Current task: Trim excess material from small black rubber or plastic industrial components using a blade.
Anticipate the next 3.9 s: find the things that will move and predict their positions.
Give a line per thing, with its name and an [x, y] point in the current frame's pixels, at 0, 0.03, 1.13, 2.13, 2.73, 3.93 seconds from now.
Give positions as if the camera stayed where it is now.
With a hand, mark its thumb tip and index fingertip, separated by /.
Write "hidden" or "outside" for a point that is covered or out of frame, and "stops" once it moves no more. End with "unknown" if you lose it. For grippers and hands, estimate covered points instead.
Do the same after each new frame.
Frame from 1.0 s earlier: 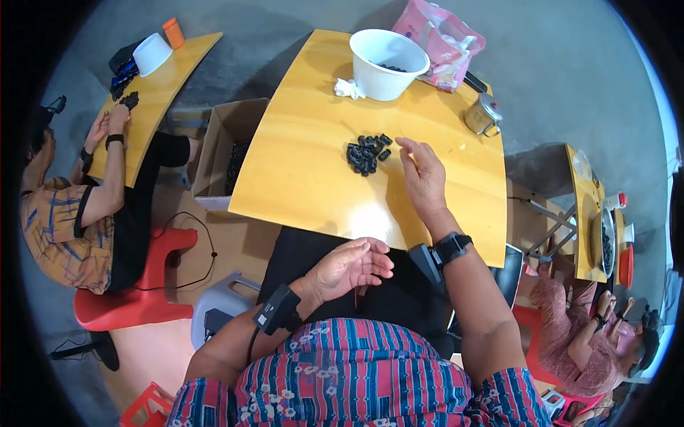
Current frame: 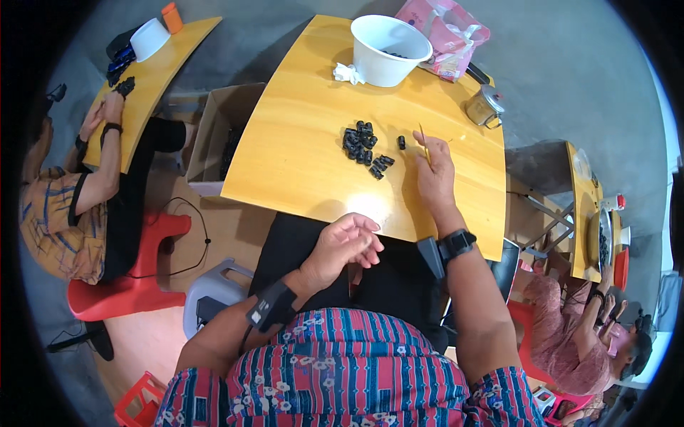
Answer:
yellow-handled knife: [425, 148] [427, 146] hidden [413, 190] [410, 209] [385, 224]
pile of small black components: [364, 147] [364, 147] [373, 180] [365, 173] stops
small black component: hidden hidden hidden [368, 201] [366, 223] [363, 231]
left hand: [368, 237]/[377, 231] [373, 241]/[379, 231] [375, 195]/[378, 150] [363, 206]/[364, 196] [360, 226]/[364, 225] [353, 228]/[364, 230]
right hand: [416, 157]/[414, 136] [418, 154]/[416, 134] [385, 172]/[380, 161] [406, 198]/[405, 184] [396, 218]/[394, 203] [366, 242]/[365, 221]

